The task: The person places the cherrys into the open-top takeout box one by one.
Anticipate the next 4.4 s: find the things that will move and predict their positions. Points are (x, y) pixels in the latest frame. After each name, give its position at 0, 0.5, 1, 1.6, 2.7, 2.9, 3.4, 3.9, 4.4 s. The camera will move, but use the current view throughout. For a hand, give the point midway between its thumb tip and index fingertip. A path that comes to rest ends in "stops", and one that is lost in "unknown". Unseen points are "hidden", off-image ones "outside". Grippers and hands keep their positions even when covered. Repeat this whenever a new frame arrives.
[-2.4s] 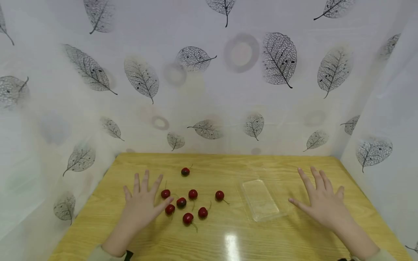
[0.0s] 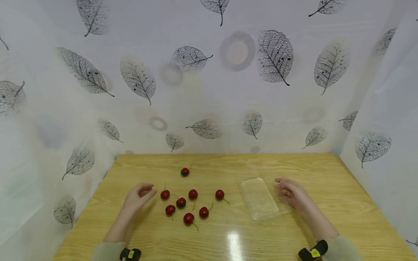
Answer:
clear plastic takeout box: (260, 196) (258, 196) (254, 194) (251, 194) stops
red cherry: (165, 194) (165, 194) (165, 194) (165, 194) (165, 193) (165, 192) (168, 188) (173, 183) (182, 177)
left hand: (154, 188) (155, 191) (158, 194) (160, 195) (165, 194) (165, 194) (168, 189) (172, 184) (182, 178)
right hand: (276, 181) (272, 186) stops

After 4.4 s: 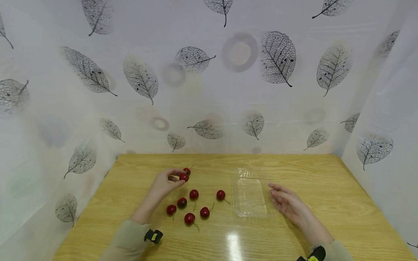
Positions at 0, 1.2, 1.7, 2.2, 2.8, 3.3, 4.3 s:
red cherry: (184, 177) (218, 179) (234, 184) (247, 192) (248, 198) (248, 201) (252, 210)
left hand: (184, 178) (218, 180) (234, 185) (247, 194) (249, 201) stops

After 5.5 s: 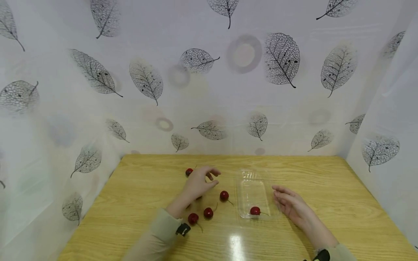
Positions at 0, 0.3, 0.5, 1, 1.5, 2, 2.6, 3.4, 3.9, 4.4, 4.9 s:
left hand: (219, 179) (208, 173) (202, 170) (191, 164) (186, 164) (185, 169) (188, 171) (189, 174) (188, 173) (187, 172) (189, 169)

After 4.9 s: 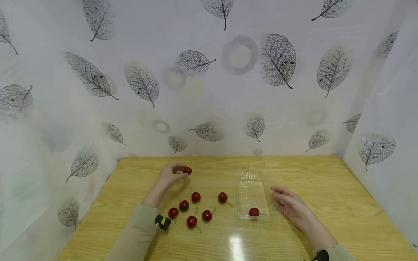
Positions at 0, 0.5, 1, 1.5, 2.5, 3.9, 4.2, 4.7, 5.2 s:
red cherry with dark patch: (187, 171) (194, 170) (203, 172) (213, 174) (234, 184) (261, 203) (262, 206) (262, 208) (265, 207)
left hand: (186, 171) (193, 171) (202, 173) (213, 175) (235, 185) (261, 205) (262, 208) (262, 212) (261, 212)

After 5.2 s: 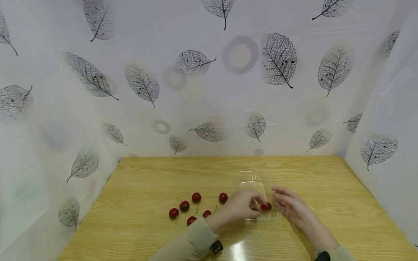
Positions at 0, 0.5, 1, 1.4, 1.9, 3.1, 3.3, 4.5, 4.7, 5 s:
left hand: (262, 212) (263, 209) (259, 206) (251, 202) (238, 198) (199, 193) (193, 194) (178, 203) (176, 203) (174, 204)

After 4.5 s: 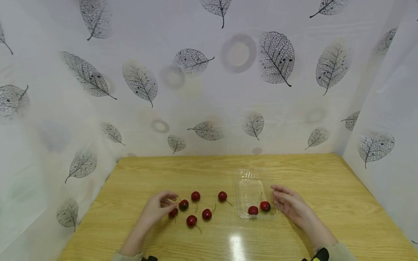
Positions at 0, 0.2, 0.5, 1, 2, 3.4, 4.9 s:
red cherry: (173, 213) (173, 213) (173, 213) (173, 213) (172, 212) (172, 207) (188, 198)
left hand: (177, 202) (175, 202) (173, 203) (172, 206) (175, 212) (174, 208) (189, 199)

